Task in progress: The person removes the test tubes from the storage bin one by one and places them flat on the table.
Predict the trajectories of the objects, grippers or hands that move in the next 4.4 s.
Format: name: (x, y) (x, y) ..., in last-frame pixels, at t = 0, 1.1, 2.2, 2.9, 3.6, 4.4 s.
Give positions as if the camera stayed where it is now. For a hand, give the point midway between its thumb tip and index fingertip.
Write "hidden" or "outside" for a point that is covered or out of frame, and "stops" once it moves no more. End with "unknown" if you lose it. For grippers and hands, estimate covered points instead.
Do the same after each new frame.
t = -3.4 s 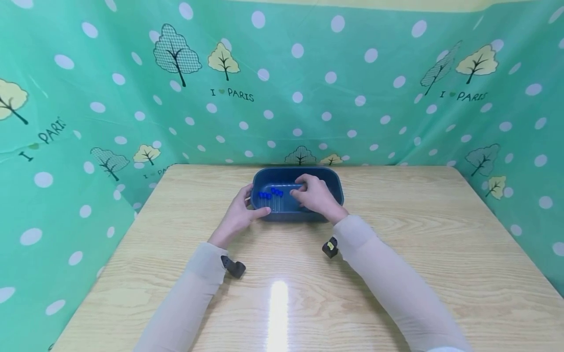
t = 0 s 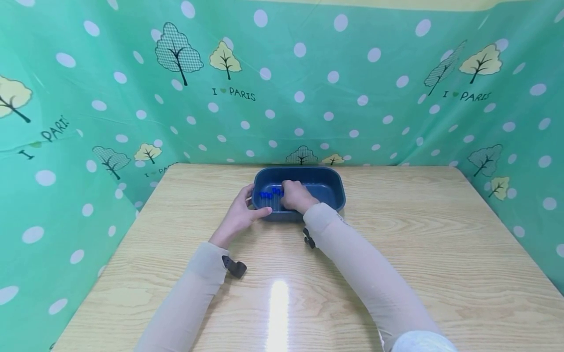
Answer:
clear test tube with blue cap: (283, 200) (284, 200) (285, 197) (285, 195) (286, 193) (295, 192)
right hand: (280, 196) (279, 197) (277, 192) (276, 188) (277, 185) (289, 186)

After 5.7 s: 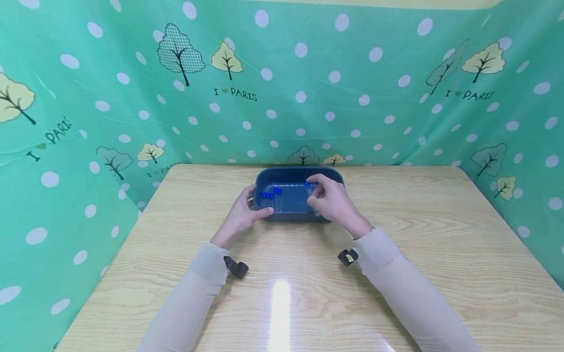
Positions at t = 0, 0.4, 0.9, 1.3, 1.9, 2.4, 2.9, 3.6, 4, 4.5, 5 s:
clear test tube with blue cap: (313, 198) (317, 197) (325, 194) (331, 195) (343, 190) (345, 191) (348, 191) (352, 193) (351, 197) (350, 201) (351, 203)
right hand: (307, 189) (311, 190) (322, 186) (328, 184) (339, 180) (341, 180) (345, 181) (349, 184) (348, 187) (347, 191) (347, 194)

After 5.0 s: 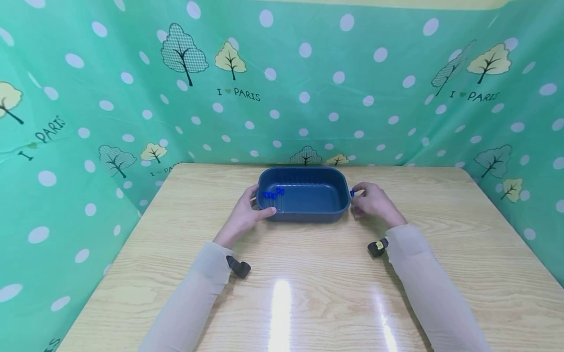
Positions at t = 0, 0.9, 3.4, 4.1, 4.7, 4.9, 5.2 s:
right hand: (350, 195) (351, 197) (354, 193) (354, 190) (353, 184) (352, 184) (349, 184)

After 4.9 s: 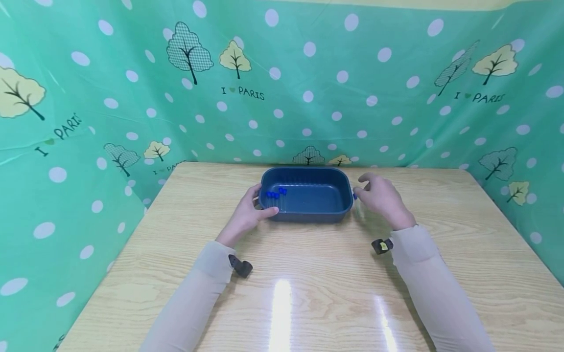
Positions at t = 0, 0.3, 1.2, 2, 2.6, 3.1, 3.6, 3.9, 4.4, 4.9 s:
right hand: (356, 184) (352, 184) (337, 187) (316, 190) (303, 191) (296, 189) (289, 191) (286, 192) (282, 193) (280, 194)

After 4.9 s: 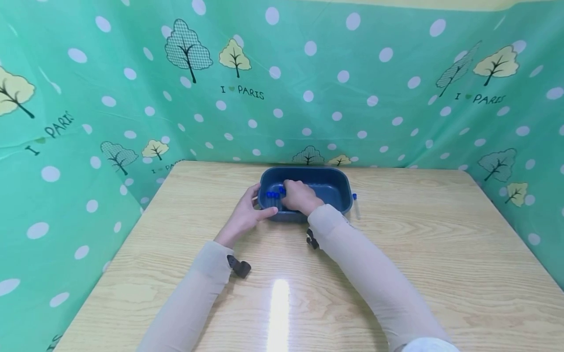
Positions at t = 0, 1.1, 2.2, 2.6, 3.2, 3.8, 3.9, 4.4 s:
clear test tube with blue cap: (285, 199) (286, 198) (287, 197) (290, 195) (292, 192) (294, 189) (294, 189) (296, 194)

